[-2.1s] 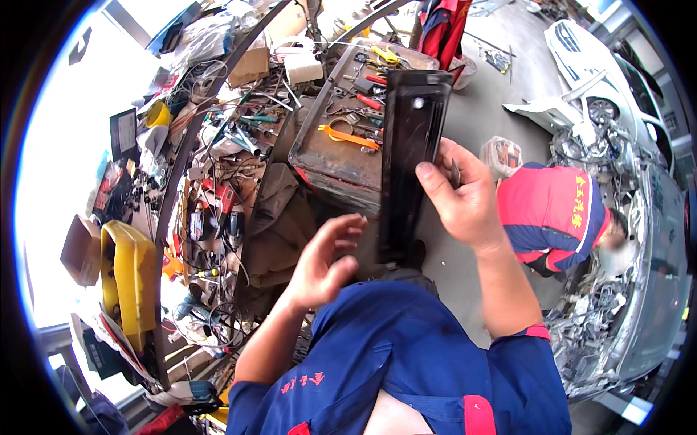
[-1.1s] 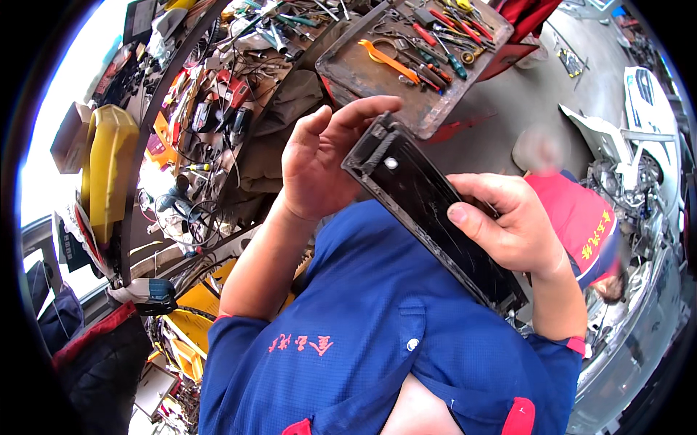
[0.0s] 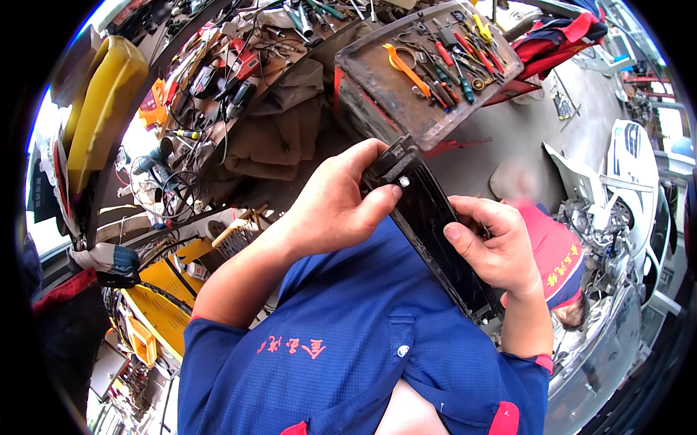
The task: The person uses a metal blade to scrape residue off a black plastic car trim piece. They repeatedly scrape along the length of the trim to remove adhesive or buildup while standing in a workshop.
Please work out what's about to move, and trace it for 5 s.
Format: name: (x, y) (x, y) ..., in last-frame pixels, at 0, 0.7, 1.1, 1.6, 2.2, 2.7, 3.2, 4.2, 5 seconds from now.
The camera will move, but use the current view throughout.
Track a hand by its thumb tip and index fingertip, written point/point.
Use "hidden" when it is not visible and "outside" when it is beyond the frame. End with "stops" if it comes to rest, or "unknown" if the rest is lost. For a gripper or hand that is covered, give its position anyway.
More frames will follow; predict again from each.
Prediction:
black plastic car trim piece: (436, 228) (417, 206) (401, 184) (398, 181) (413, 223) (440, 235) (442, 242) (438, 242) (446, 239)
flat metal scraper blade: (475, 226) (411, 192) (381, 182) (389, 193) (398, 206) (451, 170) (451, 182) (443, 179) (458, 170)
left hand: (397, 186)/(400, 171) (380, 191)/(396, 190) (384, 192)/(394, 205) (378, 195)/(395, 202) (363, 189)/(384, 191) (388, 196)/(389, 177) (364, 176)/(374, 183) (362, 162)/(361, 172) (404, 200)/(402, 175)
right hand: (447, 232)/(446, 204) (423, 216)/(414, 170) (409, 198)/(394, 170) (403, 220)/(383, 176) (435, 228)/(419, 198) (420, 197)/(429, 166) (424, 206)/(431, 184) (421, 201)/(423, 185) (438, 183)/(435, 162)

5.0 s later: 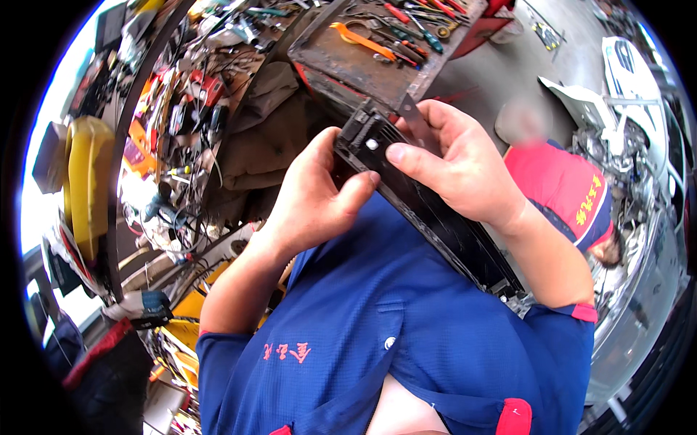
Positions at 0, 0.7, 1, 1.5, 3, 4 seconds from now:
black plastic car trim piece: (430, 203) (379, 178) (413, 165) (514, 228) (442, 192) (447, 188)
flat metal scraper blade: (419, 125) (495, 210) (513, 236) (533, 267) (504, 197) (462, 153)
left hand: (374, 174)/(368, 148) (336, 91)/(340, 77) (422, 81)/(430, 75) (515, 158)/(519, 158) (382, 153)/(393, 133) (387, 140)/(397, 121)
right hand: (397, 146)/(394, 124) (491, 216)/(485, 224) (511, 234)/(501, 231) (520, 263)/(532, 247) (472, 211)/(467, 190) (459, 157)/(470, 145)

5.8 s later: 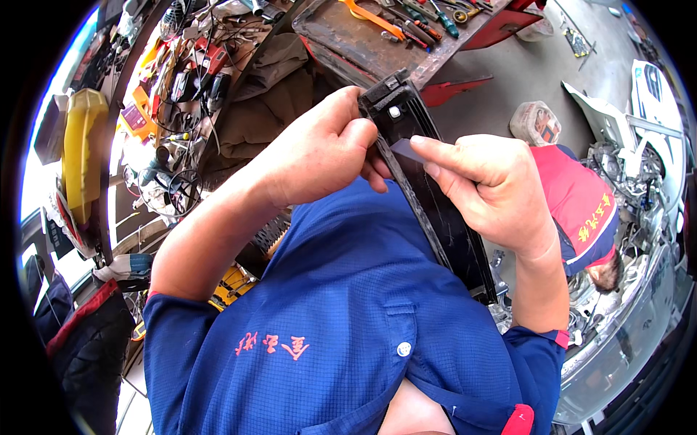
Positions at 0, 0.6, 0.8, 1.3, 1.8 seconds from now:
flat metal scraper blade: (419, 154) (429, 145) (412, 133) (417, 157) (431, 145)
left hand: (367, 130)/(384, 118) (376, 124)/(394, 122) (375, 127)/(390, 126) (369, 133)/(386, 125) (377, 132)/(395, 128)
right hand: (439, 169)/(420, 148) (444, 166)/(431, 134) (431, 153)/(419, 125) (439, 172)/(422, 153) (443, 165)/(430, 141)

